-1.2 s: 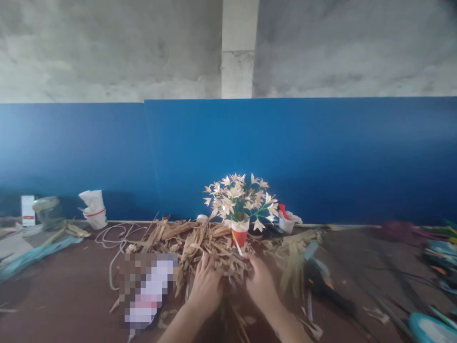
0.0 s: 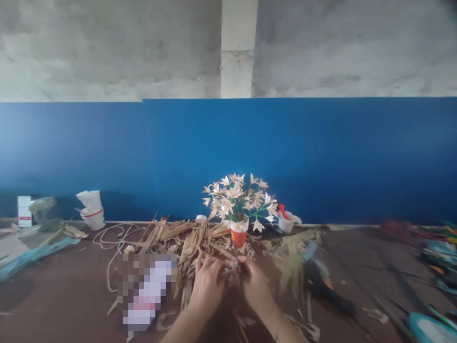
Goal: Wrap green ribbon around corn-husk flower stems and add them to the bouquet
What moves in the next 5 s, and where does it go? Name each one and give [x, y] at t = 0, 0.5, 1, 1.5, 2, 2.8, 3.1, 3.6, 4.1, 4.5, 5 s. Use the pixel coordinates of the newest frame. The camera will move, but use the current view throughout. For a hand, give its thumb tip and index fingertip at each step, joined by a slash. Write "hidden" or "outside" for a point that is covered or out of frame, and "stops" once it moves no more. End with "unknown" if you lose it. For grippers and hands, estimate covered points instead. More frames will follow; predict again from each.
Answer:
metal scissors: [239, 264] [236, 264] [254, 254] [258, 258] [256, 259] [238, 262] [233, 270] [232, 268] [232, 269] [234, 269] [235, 260]
small pale corn-husk piece: [229, 266] [237, 263] [245, 259] [234, 263] [237, 263] [217, 257] [220, 260] [220, 260] [220, 259] [220, 260] [227, 268]
left hand: [223, 276]/[230, 275] [222, 277]/[229, 278] [206, 270]/[217, 253] [213, 271]/[223, 263] [224, 270]/[230, 257] [219, 257]/[216, 264] [222, 262]/[219, 267] [222, 260]/[220, 267] [221, 260]/[219, 267] [221, 260]/[220, 266] [226, 275]/[228, 272]
right hand: [237, 270]/[233, 260] [235, 275]/[230, 264] [249, 260]/[249, 250] [247, 262]/[248, 254] [247, 262]/[247, 255] [238, 279]/[233, 261] [232, 285]/[223, 272] [233, 284]/[223, 268] [232, 284]/[225, 278] [233, 283]/[224, 279] [236, 275]/[231, 264]

